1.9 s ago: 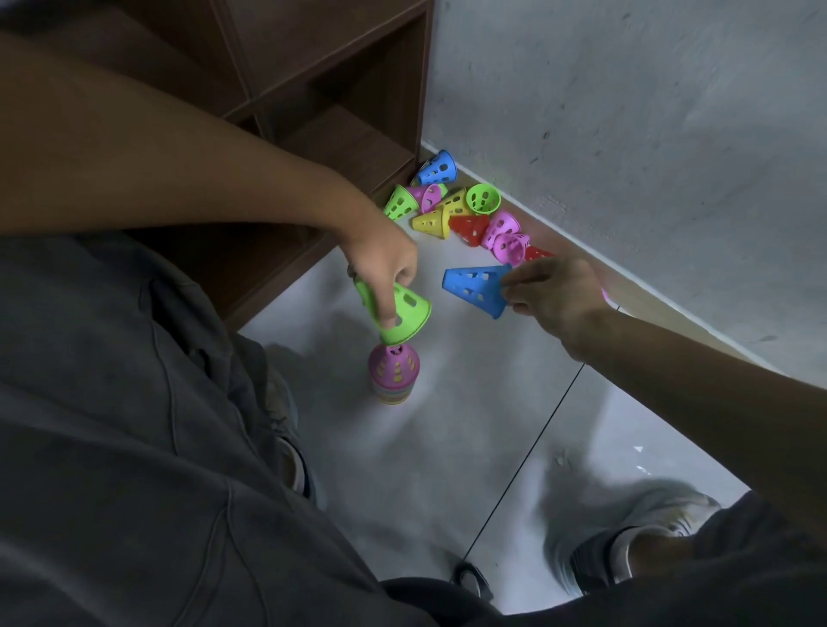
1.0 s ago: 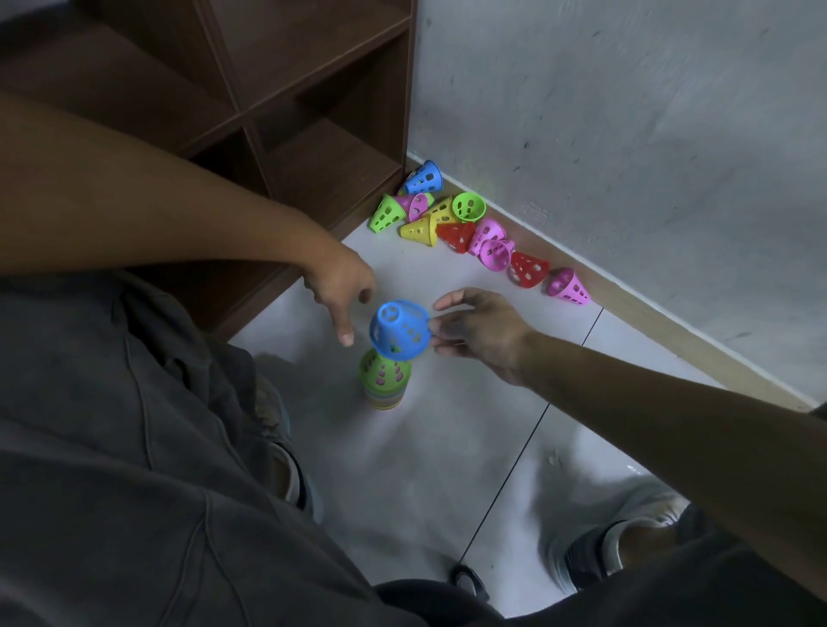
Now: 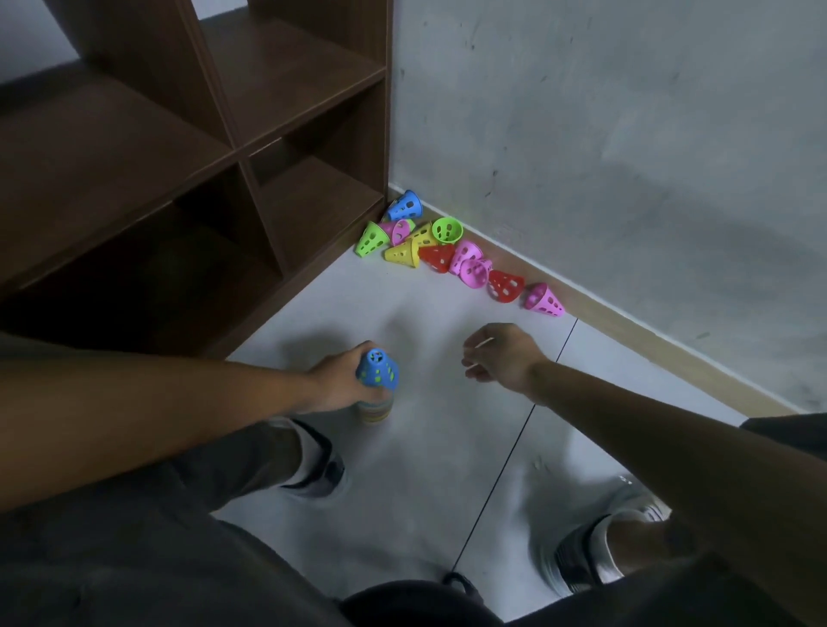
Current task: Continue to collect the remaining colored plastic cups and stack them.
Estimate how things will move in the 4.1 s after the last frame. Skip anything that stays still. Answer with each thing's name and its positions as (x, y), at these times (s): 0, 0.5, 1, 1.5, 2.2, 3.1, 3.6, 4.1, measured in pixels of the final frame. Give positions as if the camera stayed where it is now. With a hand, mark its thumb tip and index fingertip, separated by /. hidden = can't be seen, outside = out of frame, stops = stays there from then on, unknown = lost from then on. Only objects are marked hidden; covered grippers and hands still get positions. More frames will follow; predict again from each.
stack of colored plastic cups: (375, 398) (428, 377) (445, 369) stops
blue plastic cup: (377, 370) (434, 350) (453, 348) stops
red plastic cup: (437, 257) (437, 257) (437, 257) (437, 257) (438, 258) (451, 268) (467, 293) (477, 296)
yellow plastic cup: (403, 253) (403, 253) (403, 253) hidden hidden (420, 269) (433, 286) (439, 286)
red plastic cup: (505, 286) (505, 286) (505, 286) (505, 286) (515, 278) (518, 249) (497, 242) (488, 255)
pink plastic cup: (544, 300) (544, 300) (544, 300) (544, 300) hidden (534, 300) (517, 284) hidden
left hand: (391, 399)/(386, 362) (443, 375)/(439, 344) (418, 352)/(423, 319) (440, 265)/(430, 245) (432, 257)/(422, 261) (439, 262)/(426, 264) (448, 280)/(441, 281) (449, 279)/(449, 278)
right hand: (467, 352)/(468, 352) (532, 336)/(529, 328) (530, 308)/(535, 290) (511, 304)/(512, 271) (511, 308)/(507, 271) (504, 276)/(507, 259) (498, 299)/(490, 266) (495, 311)/(488, 286)

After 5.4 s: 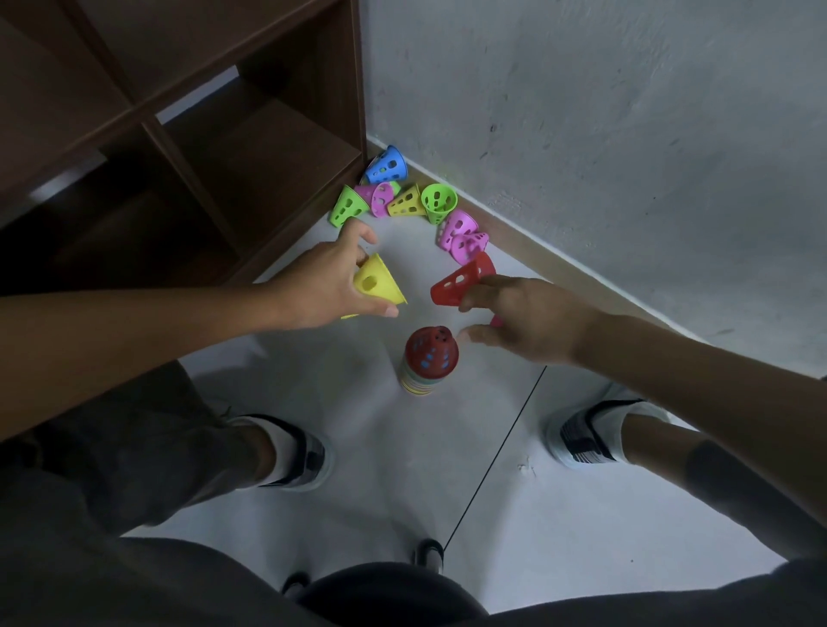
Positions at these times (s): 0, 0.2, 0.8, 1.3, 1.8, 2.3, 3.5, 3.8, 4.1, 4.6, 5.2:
yellow plastic cup: (375, 284) (400, 292) (436, 350) (433, 350) hidden hidden hidden hidden hidden hidden hidden
red plastic cup: (464, 282) (477, 276) (490, 270) (459, 277) (436, 340) (436, 355) hidden hidden hidden hidden hidden
pink plastic cup: (496, 321) (522, 342) (530, 326) (514, 335) (521, 315) (475, 296) (432, 351) stops
pink plastic cup: (376, 198) (376, 198) (376, 198) (376, 198) (376, 198) (376, 198) (376, 198) (376, 198) (376, 198) (376, 198) (367, 212)
green plastic cup: (348, 207) (348, 207) (348, 207) (348, 207) (348, 207) (348, 207) (348, 207) (348, 207) (347, 213) (347, 223) (346, 236)
left hand: (398, 316)/(377, 245) (413, 328)/(404, 279) (447, 340)/(447, 286) (460, 274)/(469, 257) (448, 347)/(453, 315) (475, 333)/(471, 251) (457, 291)/(444, 281) (409, 241)/(404, 227) (366, 226)/(369, 200) (352, 218)/(376, 191) (353, 232)/(355, 220)
right hand: (461, 330)/(461, 306) (479, 294)/(480, 297) (515, 277)/(503, 271) (491, 279)/(478, 279) (529, 257)/(493, 306) (491, 272)/(467, 282) (502, 257)/(495, 269) (484, 245)/(482, 250) (470, 231)/(470, 221) (464, 244)/(463, 208) (461, 242)/(462, 241)

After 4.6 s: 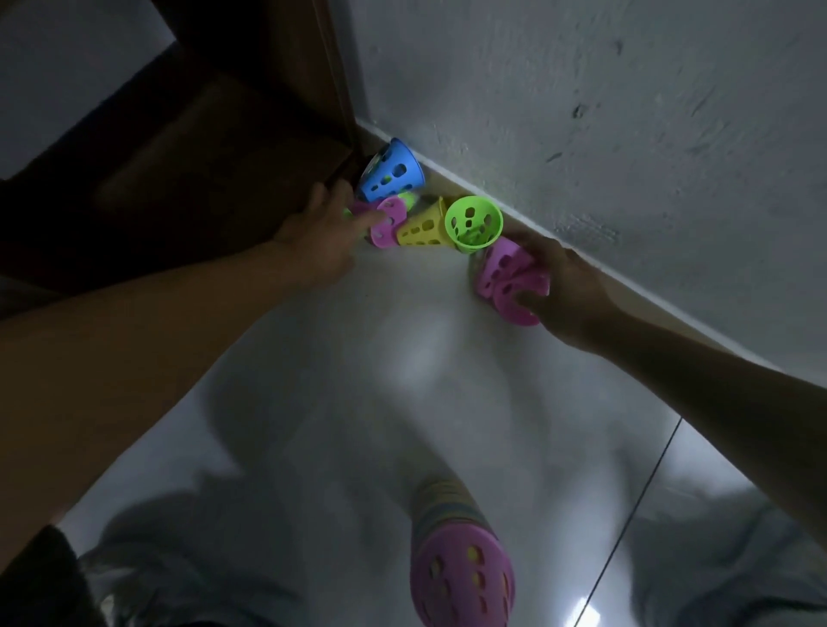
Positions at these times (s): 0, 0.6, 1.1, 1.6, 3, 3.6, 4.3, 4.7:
pink plastic cup: (500, 264) (481, 287) (491, 330) (595, 494) outside stops
pink plastic cup: (522, 296) (519, 309) (544, 359) (670, 524) outside outside outside outside
pink plastic cup: (384, 221) (363, 247) (383, 315) (376, 420) outside outside outside outside
green plastic cup: (331, 272) (333, 286) (341, 370) (277, 492) outside outside outside outside
left hand: (342, 257)/(377, 212) (342, 284)/(346, 262) (371, 359)/(348, 338) (369, 463)/(329, 420) outside/(375, 561) outside/(415, 574) outside outside/(426, 570)
right hand: (515, 298)/(513, 237) (510, 292)/(512, 289) (524, 318)/(530, 327) (660, 453)/(599, 444) (590, 617)/outside outside outside outside/(547, 542)

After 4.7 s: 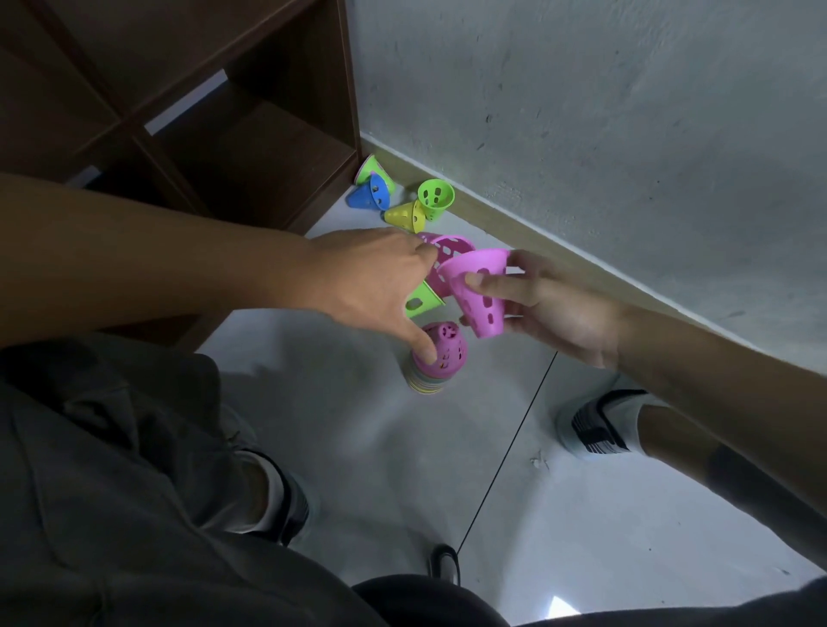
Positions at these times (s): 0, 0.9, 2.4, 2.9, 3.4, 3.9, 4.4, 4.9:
pink plastic cup: (478, 290) (441, 341) hidden hidden hidden hidden hidden hidden
pink plastic cup: (446, 259) (429, 263) (438, 348) (439, 351) (439, 351) hidden hidden hidden
green plastic cup: (421, 300) (379, 288) (414, 271) (435, 271) (445, 314) (441, 349) stops
left hand: (441, 352)/(424, 272) (413, 307)/(403, 262) (434, 239)/(414, 265) (433, 235)/(440, 263) (421, 275)/(415, 281) (373, 253)/(368, 253) (354, 206)/(350, 201) (370, 195)/(374, 169)
right hand: (466, 285)/(471, 269) (446, 322)/(454, 297) (437, 339)/(445, 284) (446, 298)/(451, 247) (459, 306)/(461, 281) (459, 278)/(456, 263) (423, 244)/(424, 213) (415, 231)/(410, 200)

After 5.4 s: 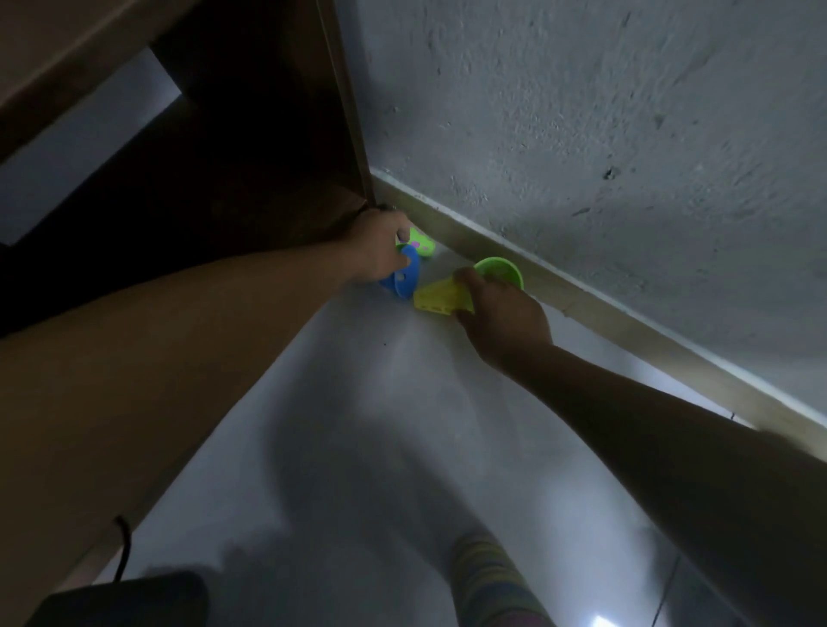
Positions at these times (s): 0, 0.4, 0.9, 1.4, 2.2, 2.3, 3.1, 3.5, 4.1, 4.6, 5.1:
yellow plastic cup: (443, 297) (457, 303) (507, 333) (617, 500) hidden hidden outside hidden hidden hidden hidden
green plastic cup: (498, 274) (493, 284) (566, 309) (713, 403) outside outside outside outside outside outside outside
blue plastic cup: (402, 271) (394, 276) (363, 304) (187, 294) outside outside outside outside outside outside outside
nested green and pink cups: (416, 240) (404, 240) (353, 260) (168, 195) outside outside outside outside outside outside outside
left hand: (402, 258)/(399, 237) (383, 255)/(390, 242) (351, 284)/(357, 268) (170, 250)/(175, 208) outside outside outside outside outside outside outside
right hand: (457, 308)/(458, 270) (483, 300)/(478, 272) (550, 316)/(546, 288) (638, 355)/(639, 322) outside outside outside/(622, 622) outside outside/(793, 601) outside outside

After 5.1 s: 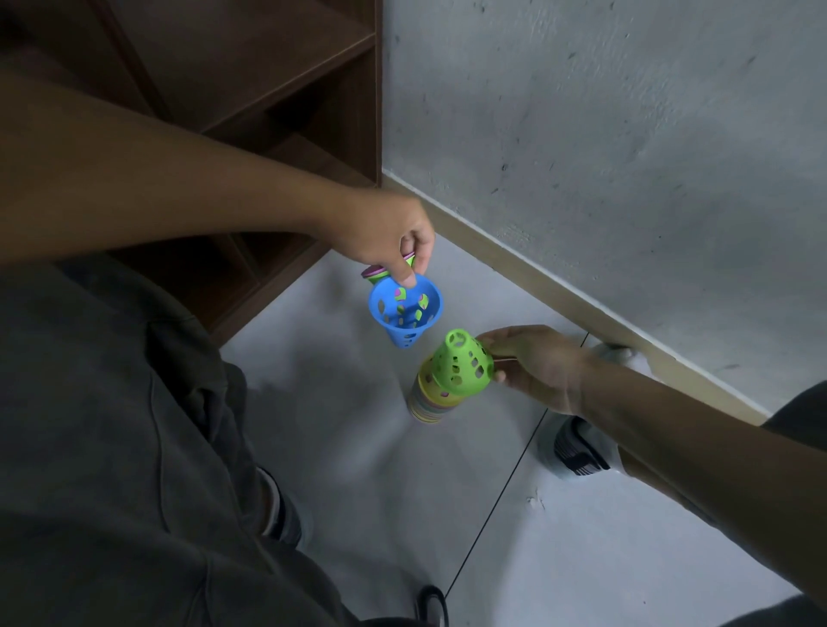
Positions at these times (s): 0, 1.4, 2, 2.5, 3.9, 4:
green plastic cup: (461, 363) (449, 375) (449, 375) (449, 375) hidden hidden
blue plastic cup: (406, 308) (493, 285) (497, 252) (508, 267) (448, 373) (448, 373)
nested green and pink cups: (389, 269) (450, 224) (480, 244) (492, 253) hidden hidden
left hand: (411, 282)/(414, 273) (449, 228)/(448, 187) (489, 272)/(512, 207) (490, 290)/(534, 208) (406, 318)/(419, 295) (395, 330)/(407, 307)
right hand: (484, 347)/(471, 350) (523, 288)/(505, 288) (521, 257)/(513, 258) (509, 233)/(501, 247) (453, 403)/(447, 311) (464, 410)/(453, 324)

